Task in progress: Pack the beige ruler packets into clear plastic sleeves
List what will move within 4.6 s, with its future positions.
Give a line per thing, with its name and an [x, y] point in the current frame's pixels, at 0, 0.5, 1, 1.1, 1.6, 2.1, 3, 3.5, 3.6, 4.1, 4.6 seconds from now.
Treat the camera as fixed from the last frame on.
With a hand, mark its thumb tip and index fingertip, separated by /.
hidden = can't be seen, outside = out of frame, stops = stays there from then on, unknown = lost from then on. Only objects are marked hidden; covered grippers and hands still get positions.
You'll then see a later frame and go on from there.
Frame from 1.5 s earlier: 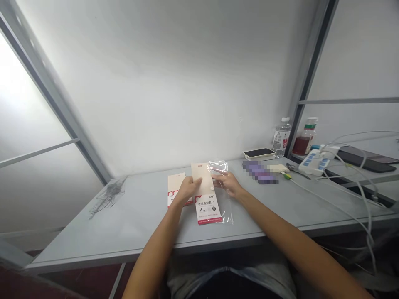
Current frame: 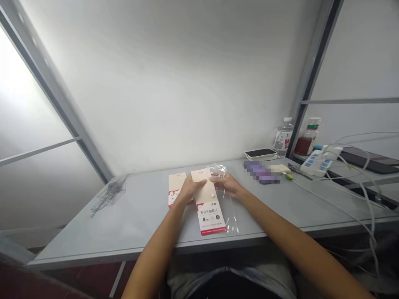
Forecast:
beige ruler packet with red and white label: [207, 200] [209, 201] [212, 183] [209, 183] [212, 185] [214, 182] [210, 184] [207, 194] stops
clear plastic sleeve: [225, 199] [222, 200] [219, 184] [214, 184] [214, 184] [215, 182] [210, 183] [207, 194] stops
left hand: [206, 180]/[204, 174] [209, 181]/[208, 183] [207, 181]/[204, 187] [207, 180]/[202, 185] [206, 180]/[203, 191] [205, 177]/[205, 189] [208, 180]/[206, 187] [196, 185]/[188, 186] [194, 188]/[186, 188] [191, 188]/[180, 186] [184, 188]/[173, 182]
right hand: [211, 180]/[210, 175] [209, 181]/[209, 181] [213, 175]/[211, 173] [210, 179]/[209, 177] [209, 181]/[210, 178] [209, 180]/[210, 176] [211, 176]/[211, 179] [221, 183]/[228, 180] [221, 183]/[226, 180] [225, 184]/[223, 178] [226, 180]/[225, 178]

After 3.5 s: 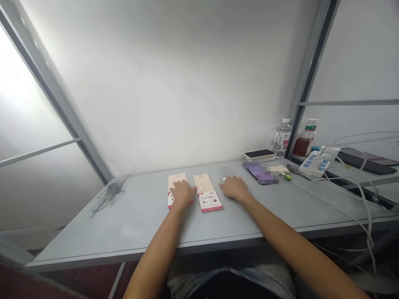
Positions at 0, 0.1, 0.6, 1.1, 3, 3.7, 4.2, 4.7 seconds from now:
beige ruler packet with red and white label: [178, 187] [178, 187] [180, 188] [182, 185] [197, 175] [195, 170] [196, 165] [194, 166]
left hand: [196, 186]/[188, 186] [194, 189]/[186, 189] [191, 188]/[181, 187] [185, 189]/[174, 182] [203, 180]/[202, 174] [197, 173]/[195, 167] [201, 175]/[199, 169] [197, 174]/[198, 169]
right hand: [221, 184]/[228, 180] [221, 184]/[227, 181] [225, 184]/[223, 179] [226, 181]/[225, 178] [211, 180]/[215, 169] [213, 176]/[215, 170] [214, 175]/[217, 173] [214, 175]/[217, 174]

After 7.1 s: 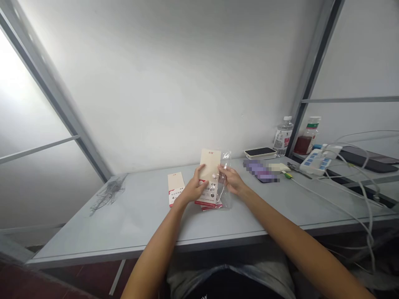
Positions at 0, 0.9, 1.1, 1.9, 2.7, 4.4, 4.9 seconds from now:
beige ruler packet with red and white label: [208, 177] [209, 178] [212, 179] [214, 180] [215, 182] [209, 182] [212, 196]
clear plastic sleeve: [223, 179] [214, 178] [213, 178] [215, 179] [216, 181] [209, 181] [208, 193]
left hand: [209, 182]/[204, 166] [203, 176]/[197, 183] [204, 178]/[201, 186] [209, 178]/[209, 181] [209, 181]/[211, 184] [206, 176]/[206, 182] [187, 177]/[178, 181]
right hand: [217, 167]/[216, 166] [211, 176]/[210, 174] [210, 177]/[211, 174] [211, 174]/[210, 175] [212, 175]/[211, 176] [211, 173]/[212, 178] [226, 174]/[231, 174]

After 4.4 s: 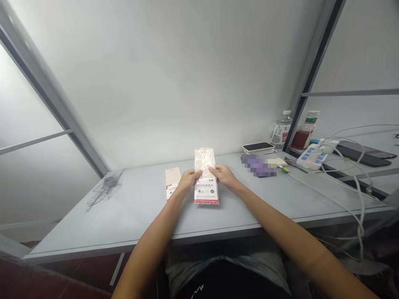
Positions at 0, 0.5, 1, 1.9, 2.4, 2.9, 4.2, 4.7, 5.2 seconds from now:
beige ruler packet with red and white label: [206, 176] [208, 191] stops
clear plastic sleeve: [206, 175] [205, 187] stops
beige ruler packet with red and white label: [173, 182] [177, 183] [176, 181] [204, 168] [197, 169] [195, 169] [190, 163] [191, 165] [185, 163]
clear plastic sleeve: hidden hidden [232, 179] [215, 170] [210, 172] [203, 170] [206, 172] [213, 164] [211, 164]
left hand: [203, 171]/[203, 177] [184, 173]/[175, 177] [179, 176]/[172, 176] [203, 169]/[199, 162] [194, 168]/[191, 162] [190, 168]/[188, 163] [189, 163]/[185, 159] [188, 163]/[182, 159] [183, 161]/[176, 158]
right hand: [208, 168]/[209, 173] [223, 169]/[228, 169] [223, 175]/[233, 174] [215, 163]/[210, 171] [212, 165]/[210, 170] [208, 174]/[204, 174] [210, 177]/[217, 178] [214, 172]/[220, 172] [216, 169]/[208, 159]

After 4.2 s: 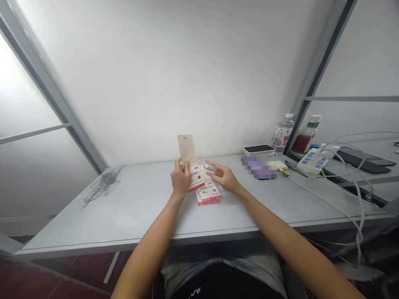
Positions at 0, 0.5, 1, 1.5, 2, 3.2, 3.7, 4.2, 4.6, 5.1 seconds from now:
beige ruler packet with red and white label: [190, 163] [192, 164] [185, 162] [194, 165] [198, 168] [205, 170] [205, 170] [203, 166] [204, 166] [206, 170]
clear plastic sleeve: [206, 172] [214, 164] [212, 164] [211, 163] [215, 164] [217, 167] [216, 167] [214, 166] [213, 167] [210, 170]
left hand: [189, 163]/[185, 158] [189, 162]/[182, 158] [184, 160]/[176, 157] [191, 164]/[185, 160] [197, 166]/[193, 161] [201, 170]/[204, 176] [203, 175]/[205, 177] [199, 168]/[198, 171] [202, 170]/[204, 173] [205, 174]/[203, 176]
right hand: [210, 178]/[217, 179] [215, 172]/[221, 173] [217, 170]/[209, 159] [216, 164]/[208, 157] [216, 163]/[210, 156] [213, 166]/[211, 164] [214, 165]/[211, 162] [213, 166]/[211, 160] [214, 165]/[213, 160] [211, 168]/[208, 166]

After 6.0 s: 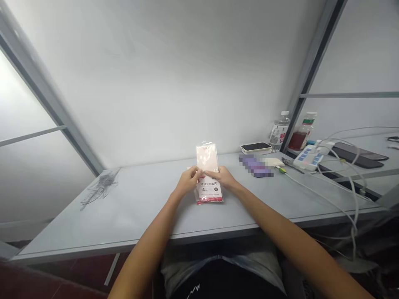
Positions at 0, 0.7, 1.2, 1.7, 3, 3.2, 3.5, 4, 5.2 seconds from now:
beige ruler packet with red and white label: [209, 174] [206, 177] [203, 183] [203, 182] [203, 183] [203, 184] [203, 184] [203, 186] [205, 188]
clear plastic sleeve: [209, 173] [207, 177] [203, 183] [203, 182] [203, 183] [203, 184] [204, 184] [203, 186] [205, 188]
left hand: [203, 171]/[200, 178] [204, 176]/[205, 176] [194, 173]/[185, 174] [196, 174]/[190, 182] [198, 178]/[194, 185] [197, 177]/[195, 185] [198, 179]/[196, 186] [198, 180]/[195, 188] [199, 184]/[195, 187]
right hand: [205, 173]/[204, 174] [207, 168]/[207, 177] [210, 174]/[214, 176] [210, 172]/[212, 178] [204, 171]/[211, 175] [203, 172]/[207, 175] [202, 175]/[201, 177] [201, 178]/[202, 180] [206, 181]/[211, 181]

